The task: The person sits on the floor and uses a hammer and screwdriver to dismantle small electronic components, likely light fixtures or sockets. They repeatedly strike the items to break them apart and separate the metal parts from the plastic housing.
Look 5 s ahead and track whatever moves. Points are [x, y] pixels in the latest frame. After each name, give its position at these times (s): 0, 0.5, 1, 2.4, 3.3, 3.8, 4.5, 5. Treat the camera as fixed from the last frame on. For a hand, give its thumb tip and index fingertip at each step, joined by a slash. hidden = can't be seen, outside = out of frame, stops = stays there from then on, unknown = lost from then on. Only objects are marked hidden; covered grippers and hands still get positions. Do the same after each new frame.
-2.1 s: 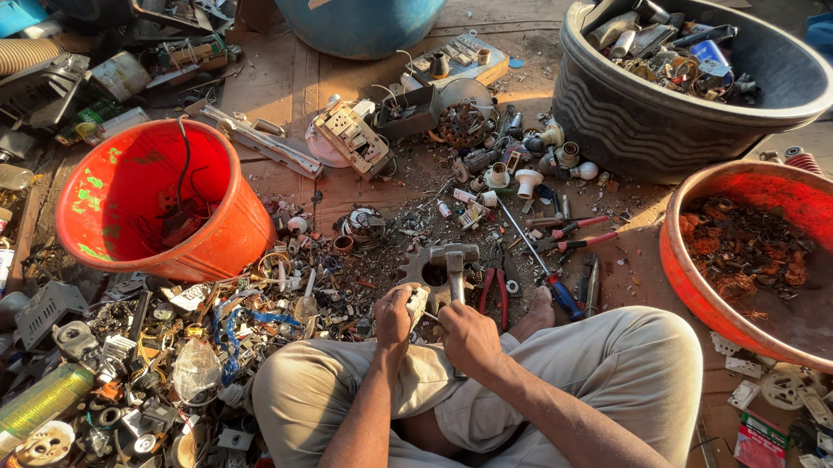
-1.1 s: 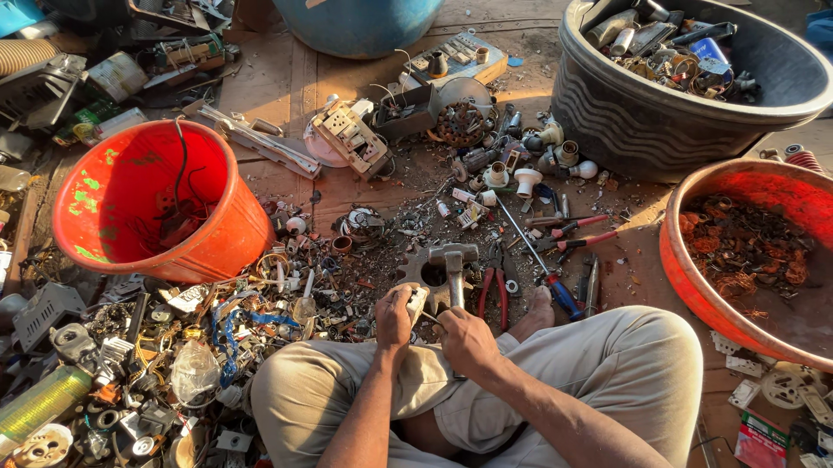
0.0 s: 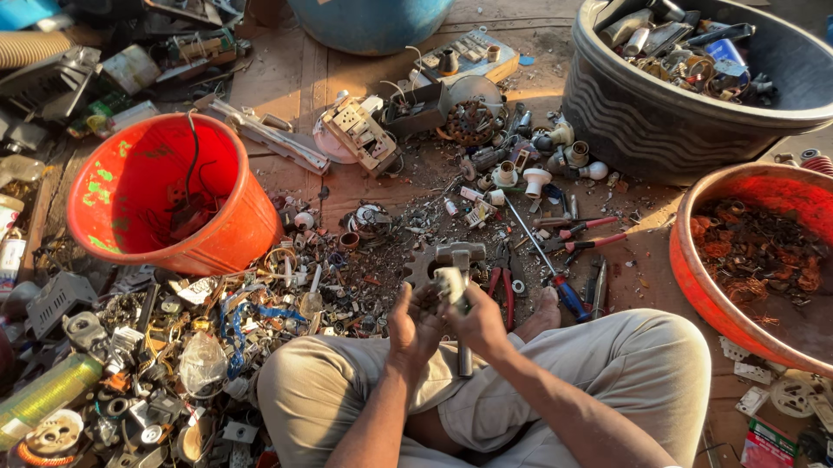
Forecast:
white electrical socket block: [450, 286] [479, 273] [480, 274] hidden [464, 285] [437, 309] [421, 332] [398, 304]
small green-handled screwdriver: [479, 300] [501, 289] [501, 293] hidden hidden hidden hidden hidden
handful of small brass contacts: [423, 304] [421, 303] [398, 305] [564, 245] hidden hidden hidden hidden
left hand: [416, 295]/[438, 295] [390, 285]/[422, 283] [387, 289]/[388, 286] [532, 213]/[578, 225] [437, 292]/[441, 276] [435, 329]/[413, 292] [398, 316]/[414, 299] [398, 300]/[404, 293]
right hand: [442, 310]/[450, 295] [488, 279]/[485, 283] [488, 281]/[486, 282] [488, 281]/[486, 281] [470, 303]/[465, 295] [444, 331]/[441, 322] [436, 345]/[437, 331] [453, 323]/[457, 297]

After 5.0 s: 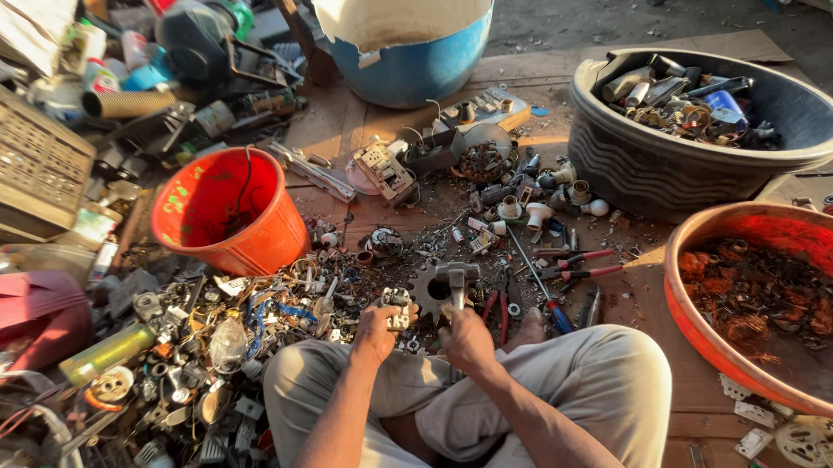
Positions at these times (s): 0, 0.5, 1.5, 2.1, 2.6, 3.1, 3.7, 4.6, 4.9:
white electrical socket block: [397, 309] [403, 300] [409, 305] [409, 307] [416, 308] [412, 301] [414, 307] [401, 297] [438, 301]
metal-handled hammer: [457, 281] [432, 266] [387, 275] [394, 267] [408, 272] [410, 279] [463, 279] [472, 284] [477, 286]
left hand: [397, 305]/[404, 301] [411, 306]/[408, 296] [420, 311]/[410, 298] [424, 311]/[407, 307] [426, 316]/[411, 307] [420, 313]/[406, 299] [418, 321]/[407, 302] [403, 311]/[391, 288] [423, 314]/[431, 297]
right hand: [445, 330]/[450, 307] [455, 308]/[457, 314] [438, 322]/[439, 293] [434, 309]/[440, 282] [440, 315]/[447, 288] [440, 321]/[444, 291] [466, 310]/[467, 313] [456, 312]/[477, 288] [459, 304]/[445, 304]

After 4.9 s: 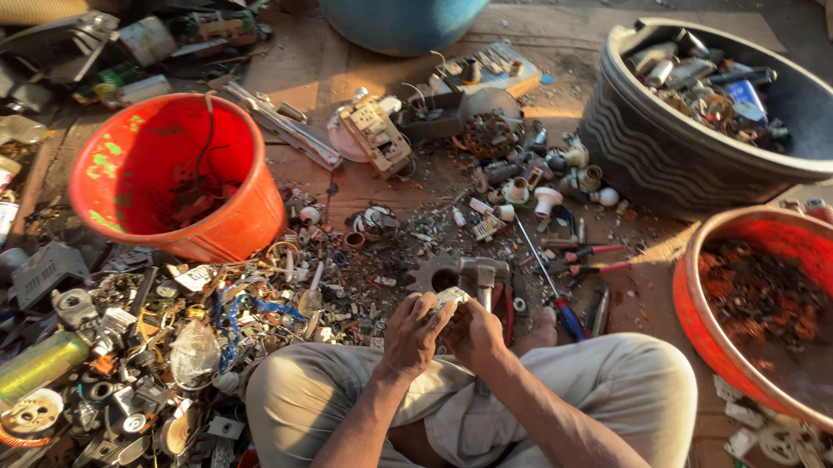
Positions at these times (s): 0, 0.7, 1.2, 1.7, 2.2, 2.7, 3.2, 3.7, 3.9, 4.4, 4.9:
white electrical socket block: [449, 300] [353, 283] [345, 286] [350, 286] [120, 322] stops
handful of small dark metal scraps: hidden [447, 318] [450, 326] [453, 322] [456, 324] [439, 343] [436, 343] [435, 344] stops
left hand: [437, 319]/[448, 301] [363, 298]/[341, 277] [349, 301]/[331, 275] [353, 301]/[338, 274] [284, 288]/[266, 269] [366, 263]/[362, 264] [388, 285]/[394, 276] [387, 268]/[388, 268] [381, 268]/[381, 266] [376, 266]/[379, 259] [378, 270]/[367, 262]
right hand: [465, 298]/[450, 298] [455, 316]/[447, 297] [457, 318]/[446, 302] [477, 284]/[441, 289] [462, 295]/[450, 299] [432, 318]/[427, 321] [435, 317]/[427, 322] [430, 322]/[425, 329] stops

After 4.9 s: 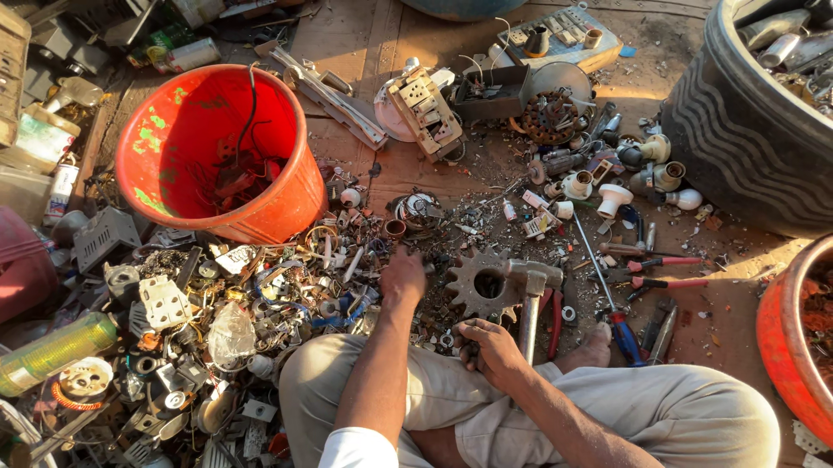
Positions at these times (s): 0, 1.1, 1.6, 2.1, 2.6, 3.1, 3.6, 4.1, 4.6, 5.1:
handful of small dark metal scraps: [470, 351] [469, 350] [470, 351] [469, 351] [468, 352] [467, 353] [467, 351] [471, 341] [459, 332] [467, 358]
left hand: [418, 260]/[408, 250] [416, 236]/[421, 224] [440, 255]/[434, 261] [416, 256]/[414, 253] [436, 263]/[440, 265] [437, 262]/[442, 261] [440, 264]/[434, 268] [441, 256]/[441, 254] [444, 311]/[450, 313] [450, 338]/[454, 332]

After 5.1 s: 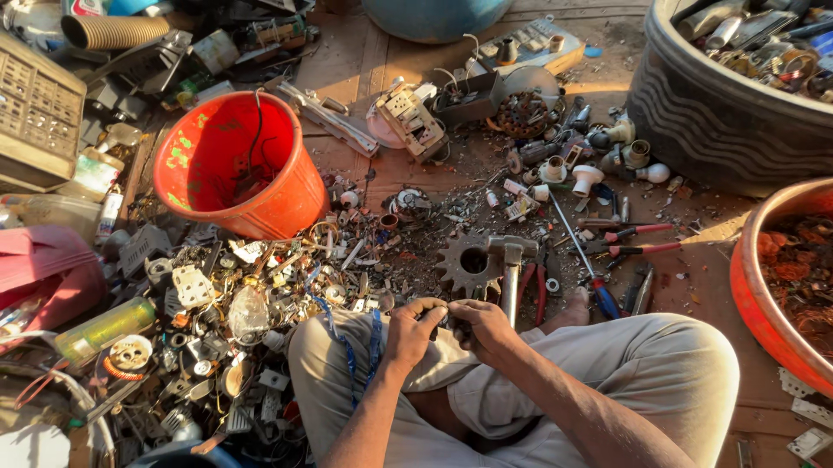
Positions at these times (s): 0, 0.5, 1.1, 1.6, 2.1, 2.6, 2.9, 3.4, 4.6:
handful of small dark metal scraps: [458, 328] [476, 322] [490, 307] [497, 301] [475, 310] [481, 305] [475, 299] hidden hidden
left hand: [439, 308]/[444, 304] [361, 274]/[368, 274] [278, 261]/[277, 253] [424, 283]/[424, 284] [438, 270]/[444, 267] [404, 250]/[403, 252] [415, 254]/[410, 257] [410, 262]/[405, 263] [424, 265]/[419, 255]
right hand: [454, 306]/[451, 309] [471, 302]/[465, 303] [489, 285]/[483, 284] [498, 278]/[492, 277] [476, 283]/[466, 289] [492, 267]/[466, 280] [503, 258]/[462, 271] [568, 244]/[552, 251] [555, 284]/[550, 267]

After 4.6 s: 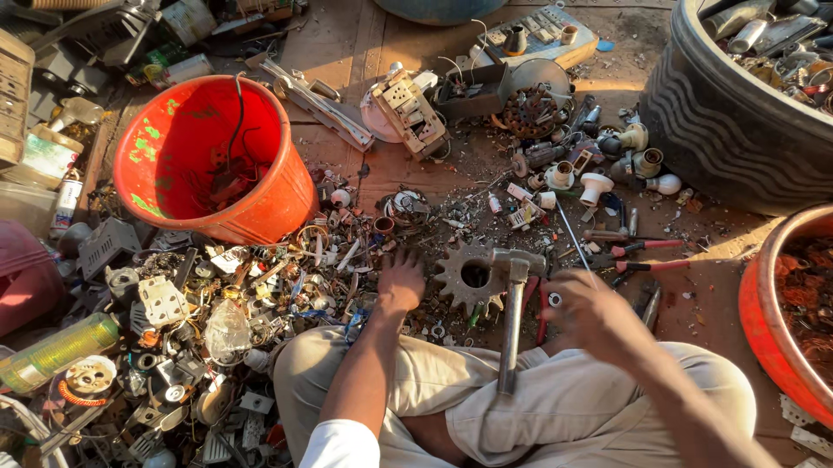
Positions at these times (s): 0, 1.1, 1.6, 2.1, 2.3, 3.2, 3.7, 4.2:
blue plastic strip: [351, 322] [351, 322] [253, 361] [171, 393] [169, 390] outside [323, 389] [408, 383]
left hand: [415, 269]/[410, 257] [362, 265]/[357, 260] [265, 303]/[239, 263] [96, 296]/[104, 300] [54, 305]/[71, 310] outside outside [415, 362]/[419, 341]
right hand: [560, 308]/[555, 288] [555, 323]/[553, 300] [556, 327]/[554, 300] [555, 329]/[555, 303] [554, 328]/[554, 302] [521, 341]/[499, 312] [346, 358]/[325, 341] [440, 350]/[431, 331]

